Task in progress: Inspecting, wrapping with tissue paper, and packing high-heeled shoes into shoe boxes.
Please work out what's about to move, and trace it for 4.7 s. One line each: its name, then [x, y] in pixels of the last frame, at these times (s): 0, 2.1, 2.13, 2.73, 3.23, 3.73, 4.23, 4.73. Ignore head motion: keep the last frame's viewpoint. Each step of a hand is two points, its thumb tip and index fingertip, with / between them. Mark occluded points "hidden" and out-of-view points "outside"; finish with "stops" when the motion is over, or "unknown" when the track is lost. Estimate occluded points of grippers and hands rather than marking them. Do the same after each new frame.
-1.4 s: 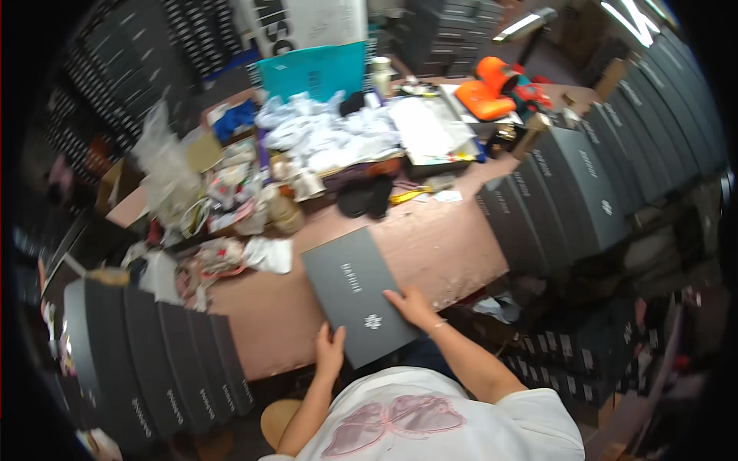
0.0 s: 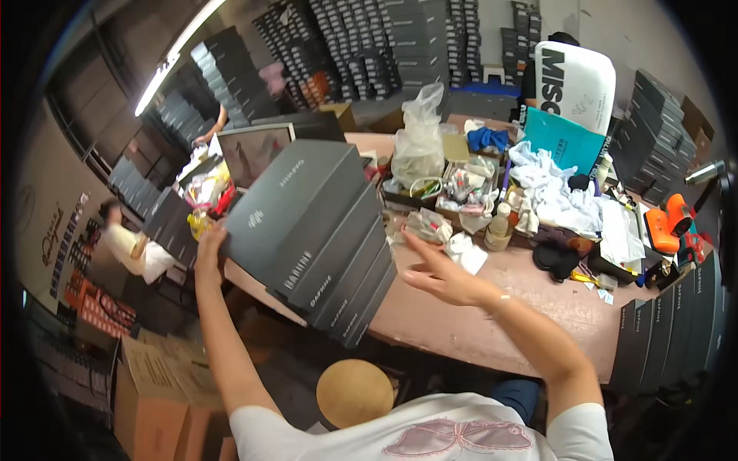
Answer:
closed dark gray Daphne shoe box: [288, 213] [336, 226] stops
cream satin high-heeled shoe: hidden [557, 309] [557, 309] [557, 309] [540, 330] [574, 353] [599, 334] [599, 334]
translucent white shoe bag: hidden [530, 340] [531, 339] [545, 323] [537, 336] [573, 357] [602, 334] [602, 334]
white paper product tags: hidden [522, 322] [523, 322] [531, 320] [507, 338] [514, 327] [543, 326] hidden
white ribbed foam wrapping sheet: hidden [484, 314] [484, 314] [484, 314] [484, 314] [484, 314] [484, 314] [517, 320]
left hand: [220, 231]/[222, 221] [505, 334]/[504, 316] [508, 336]/[511, 319] [512, 316]/[526, 323] [499, 329]/[507, 327] [508, 327]/[510, 321] [536, 317]/[543, 312] [527, 352]/[522, 345]
right hand: [405, 278]/[407, 237] [543, 322]/[544, 296] [542, 320]/[543, 296] [518, 333]/[531, 316] [507, 357]/[515, 353] [575, 367]/[566, 364] [543, 344]/[550, 332] [571, 336]/[571, 333]

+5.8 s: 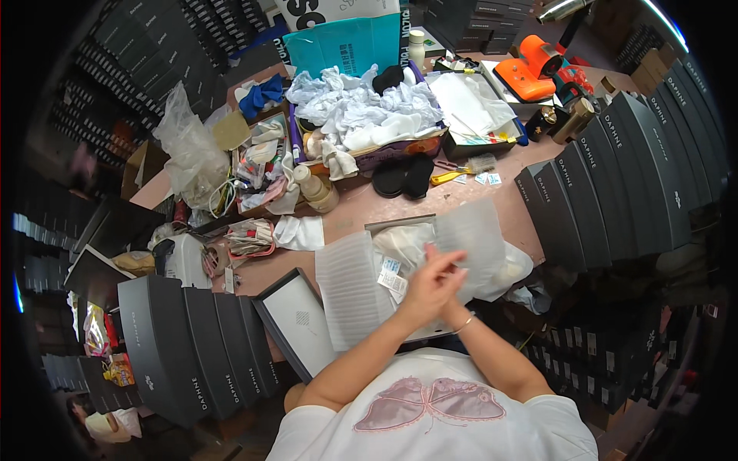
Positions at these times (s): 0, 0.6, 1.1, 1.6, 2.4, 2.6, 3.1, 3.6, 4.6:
gray shoe box base: [408, 280] [392, 278] [383, 274] stops
cream satin high-heeled shoe: [408, 256] [408, 256] [388, 274] [391, 285] [389, 289] [380, 274] [393, 307] [376, 333] [380, 331]
translucent white shoe bag: [405, 250] [405, 250] [382, 271] [398, 298] [375, 279] [325, 236] [365, 273] stops
white paper product tags: [392, 279] [392, 279] [354, 304] hidden hidden hidden hidden hidden hidden
white ribbed foam wrapping sheet: [398, 275] [386, 285] [386, 238] stops
left hand: [459, 277]/[457, 257] [363, 307]/[369, 297] [378, 305]/[363, 286] [377, 272]/[403, 269] [302, 249]/[316, 244] [246, 206]/[268, 198] [375, 276]/[406, 285] [379, 334]/[370, 314] [383, 341]/[360, 318]
right hand: [414, 285]/[425, 254] [434, 258]/[428, 244] [392, 262]/[384, 236] [410, 263]/[413, 261] [416, 333]/[402, 307] [440, 314]/[431, 303] [444, 301]/[440, 297] [376, 310]/[368, 295] [369, 334]/[373, 313]

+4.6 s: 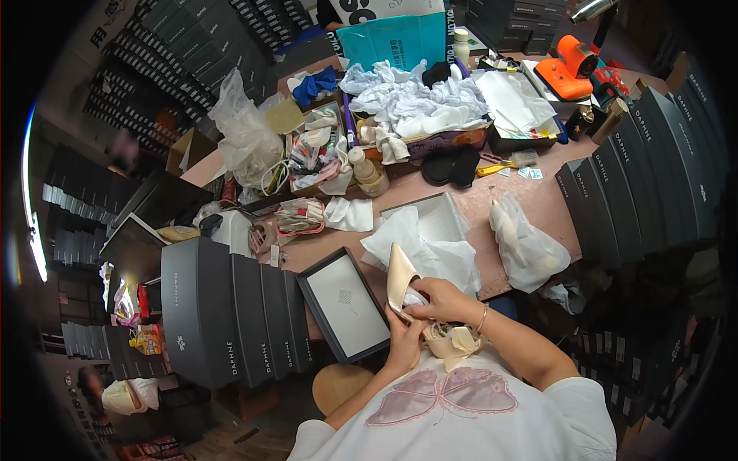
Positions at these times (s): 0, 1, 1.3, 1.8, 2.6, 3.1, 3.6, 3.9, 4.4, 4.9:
cream satin high-heeled shoe: [423, 308] [417, 321] [415, 315] [414, 325] [412, 329] [420, 314] [430, 313] [409, 313] [422, 315] [404, 307]
white toe shaper insert: [414, 298] [411, 302] [437, 247] [437, 247] [437, 247] [437, 242] [423, 296] [406, 293] [402, 289] [398, 284]
left hand: [423, 321]/[403, 296] [390, 311]/[410, 303] [376, 310]/[403, 298] [376, 272]/[385, 269] [388, 274]/[383, 259] [402, 298]/[425, 287] [415, 304]/[431, 296] [400, 302]/[418, 299] [408, 305]/[426, 301] [388, 300]/[413, 297]
right hand: [411, 311]/[416, 292] [433, 305]/[433, 300] [409, 305]/[411, 282] [374, 325]/[373, 304] [370, 336]/[370, 295] [441, 253]/[440, 244] [428, 304]/[426, 293] [440, 238]/[442, 231] [416, 272]/[409, 251] [435, 265]/[434, 252]

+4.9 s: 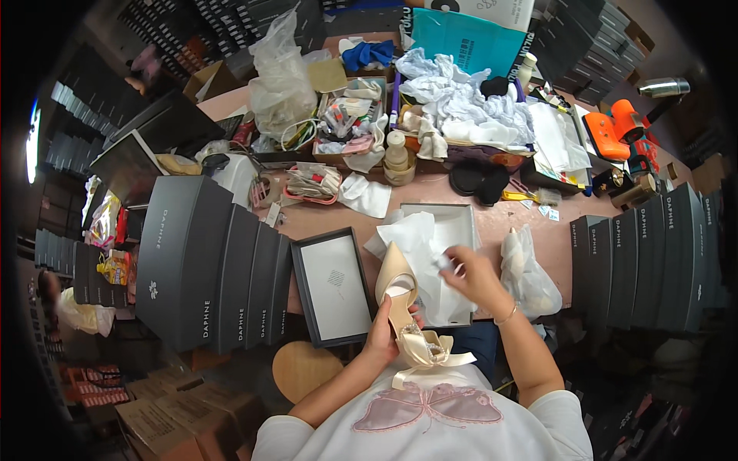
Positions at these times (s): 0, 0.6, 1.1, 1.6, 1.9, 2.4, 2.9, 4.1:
cream satin high-heeled shoe: [527, 273] [527, 273] [517, 281] [439, 273] [407, 284] [410, 279] [461, 237] [417, 324]
cream satin high-heeled shoe: [404, 309] [462, 310] [452, 275] stops
translucent white shoe bag: [530, 274] [530, 274] [523, 289] [436, 277] [383, 317] [348, 275] [355, 263] [345, 267]
white toe shaper insert: [400, 282] [450, 284] hidden hidden hidden hidden hidden hidden
crumpled white tissue stuffing: [442, 263] [446, 293] hidden hidden hidden hidden hidden hidden
left hand: [386, 296]/[410, 298] [435, 304]/[447, 315] [446, 274]/[440, 248] [416, 294]/[423, 281] [364, 294]/[368, 276] [275, 266]/[293, 251] [330, 270]/[322, 244] [378, 299]/[410, 296]
right hand: [444, 274]/[446, 261] [443, 287]/[457, 256] [507, 292]/[520, 281] [471, 272]/[480, 256] [414, 325]/[406, 302] [448, 300]/[459, 285] [495, 269]/[498, 259] [403, 318]/[406, 293]

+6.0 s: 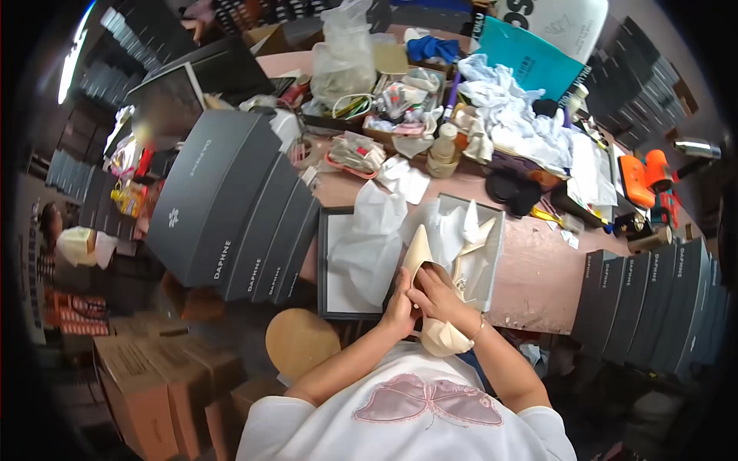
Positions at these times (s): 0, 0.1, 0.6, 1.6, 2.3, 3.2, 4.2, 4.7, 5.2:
cream satin high-heeled shoe: [430, 288] [433, 289] [434, 305] [427, 307] [424, 312] [418, 304] [418, 295] [436, 308] [522, 292]
cream satin high-heeled shoe: [468, 254] [468, 254] [468, 254] [468, 254] [468, 254] [468, 254] [468, 254] [468, 254] [500, 262]
white toe shaper insert: hidden hidden [481, 261] [481, 261] [424, 301] [418, 285] [413, 272] [434, 278] [527, 272]
crumpled white tissue stuffing: [470, 222] [470, 222] [470, 222] [470, 222] [470, 222] [460, 222] [473, 216] [438, 286] [487, 280]
left hand: [398, 269]/[419, 268] [403, 264]/[423, 265] [405, 280]/[428, 278] [415, 258]/[423, 248] [401, 271]/[434, 282] [416, 282]/[425, 285] [403, 277]/[426, 285] [420, 282]/[444, 298] [455, 271]/[464, 264]
right hand: [413, 293]/[417, 270] [419, 283]/[424, 267] [405, 286]/[406, 277] [412, 316]/[403, 296] [441, 310]/[438, 298] [472, 229]/[465, 208] [464, 228]/[465, 216] [440, 283]/[458, 258] [526, 277]/[542, 255]

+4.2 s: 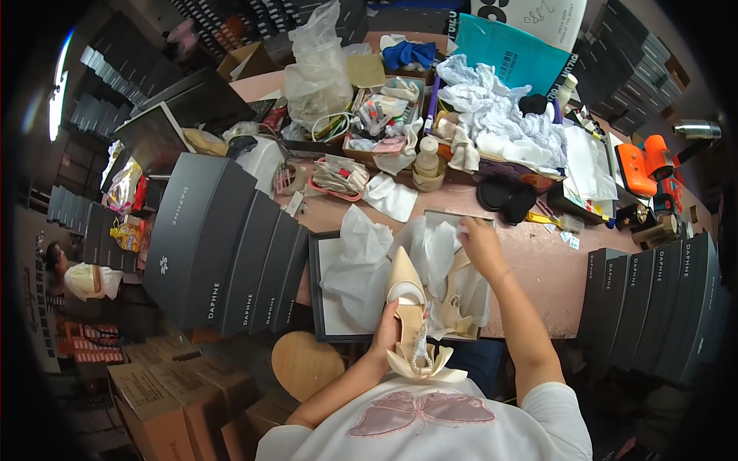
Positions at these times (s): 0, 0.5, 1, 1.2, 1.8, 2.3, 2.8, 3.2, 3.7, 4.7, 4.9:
cream satin high-heeled shoe: [409, 317] [427, 331] [520, 303] [508, 297] [554, 301] [508, 301] [500, 301] [505, 317] [533, 299] [527, 314] [527, 314]
cream satin high-heeled shoe: [455, 288] [455, 288] [508, 285] [502, 270] [516, 257] [488, 340] [499, 339] [524, 320] [511, 308] [426, 410] [402, 373]
translucent white shoe bag: [356, 266] [356, 266] [356, 266] [356, 266] [356, 266] [356, 266] [356, 266] [356, 266] [356, 266] [400, 222] [402, 264]
white toe shaper insert: [406, 292] [426, 298] [526, 280] [513, 281] hidden hidden hidden hidden hidden hidden hidden
crumpled white tissue stuffing: [464, 229] [427, 308] [477, 298] [495, 293] [542, 279] hidden hidden hidden hidden hidden hidden
left hand: [395, 298]/[420, 303] [412, 303]/[439, 316] [449, 288]/[458, 280] [442, 290]/[452, 285] [459, 275]/[466, 272] [447, 313]/[457, 307] [451, 298]/[459, 307] [460, 275]/[477, 292] [454, 327]/[452, 324] [391, 302]/[391, 288] [376, 324]/[365, 311]
right hand: [456, 241]/[457, 229] [432, 303]/[448, 278] [525, 286]/[540, 262] [519, 300]/[527, 279] [525, 308]/[534, 291] [476, 332]/[478, 309] [487, 315]/[471, 305] [518, 292]/[482, 294] [515, 286]/[515, 279] [465, 342]/[431, 314] [440, 333]/[424, 322]

